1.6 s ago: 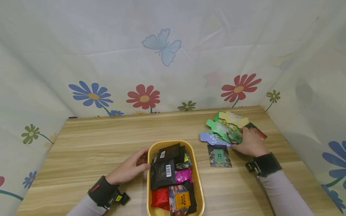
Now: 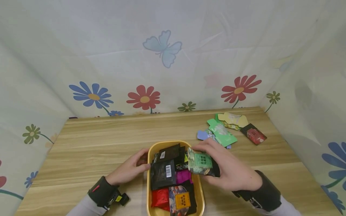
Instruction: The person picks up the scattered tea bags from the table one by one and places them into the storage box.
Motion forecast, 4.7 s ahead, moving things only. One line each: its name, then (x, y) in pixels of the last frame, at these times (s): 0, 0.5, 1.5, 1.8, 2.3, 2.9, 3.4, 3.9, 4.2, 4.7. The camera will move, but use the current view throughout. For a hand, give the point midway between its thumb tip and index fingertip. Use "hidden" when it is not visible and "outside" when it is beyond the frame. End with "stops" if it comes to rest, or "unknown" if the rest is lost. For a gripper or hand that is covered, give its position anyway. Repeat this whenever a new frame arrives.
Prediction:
leaf-patterned tea sachet with green label: (202, 163) (188, 189) (181, 200) stops
black and red tea sachet: (254, 134) (254, 134) (250, 132) (250, 135) (251, 137) (233, 134) (203, 173) (188, 197) (188, 200) (188, 200)
right hand: (200, 160) (185, 188) (248, 131) (249, 138) (252, 137) (230, 133) (196, 171) (182, 196) (183, 192) (205, 152)

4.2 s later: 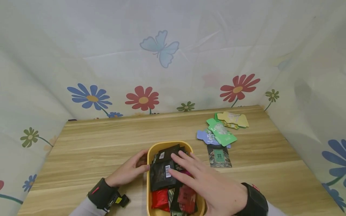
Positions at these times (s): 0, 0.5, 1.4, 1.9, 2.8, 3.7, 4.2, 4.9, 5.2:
dark tea sachet with green label: (219, 156) (219, 156) (218, 157) (216, 161) (201, 174) (186, 200) stops
right hand: (183, 192) (205, 152) (216, 153) (214, 158) (196, 171) (179, 190) (199, 148) (220, 137) (222, 141)

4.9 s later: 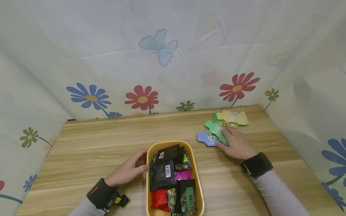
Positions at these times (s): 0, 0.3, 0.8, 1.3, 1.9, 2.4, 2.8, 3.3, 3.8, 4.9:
mint green LeTea pouch: (217, 131) (219, 135) (217, 137) (204, 141) (182, 169) (170, 172) stops
pale yellow LeTea pouch: (232, 117) (232, 117) (232, 117) (232, 117) (232, 117) (232, 117) (232, 117) (226, 116) (227, 116) (218, 122)
right hand: (220, 136) (222, 140) (221, 141) (206, 143) (185, 172) (187, 172) (202, 141) (227, 115) (229, 118) (219, 123)

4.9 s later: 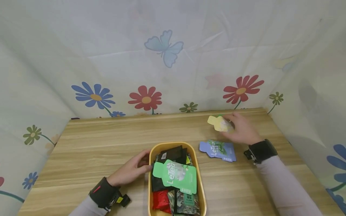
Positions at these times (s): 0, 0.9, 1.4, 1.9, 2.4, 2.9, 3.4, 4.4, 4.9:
pale yellow LeTea pouch: (221, 124) (177, 195) (179, 201) stops
green tea pouch with yellow print: (230, 124) (230, 124) (230, 124) (230, 124) (224, 123) (225, 122) (223, 125) (182, 141) (173, 149)
right hand: (222, 125) (177, 192) (187, 179) (208, 136) (224, 122) (225, 123) (225, 124) (182, 140) (172, 148)

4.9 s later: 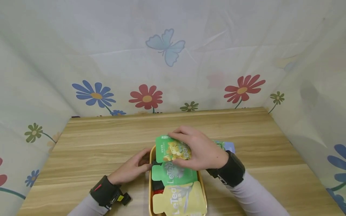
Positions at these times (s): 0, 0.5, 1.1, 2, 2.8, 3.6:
blue LeTea pouch: (227, 146) (227, 146) (214, 148) (216, 148) (215, 146) (178, 161)
right hand: (172, 147) (186, 146) (211, 146) (218, 150) (219, 147) (183, 160)

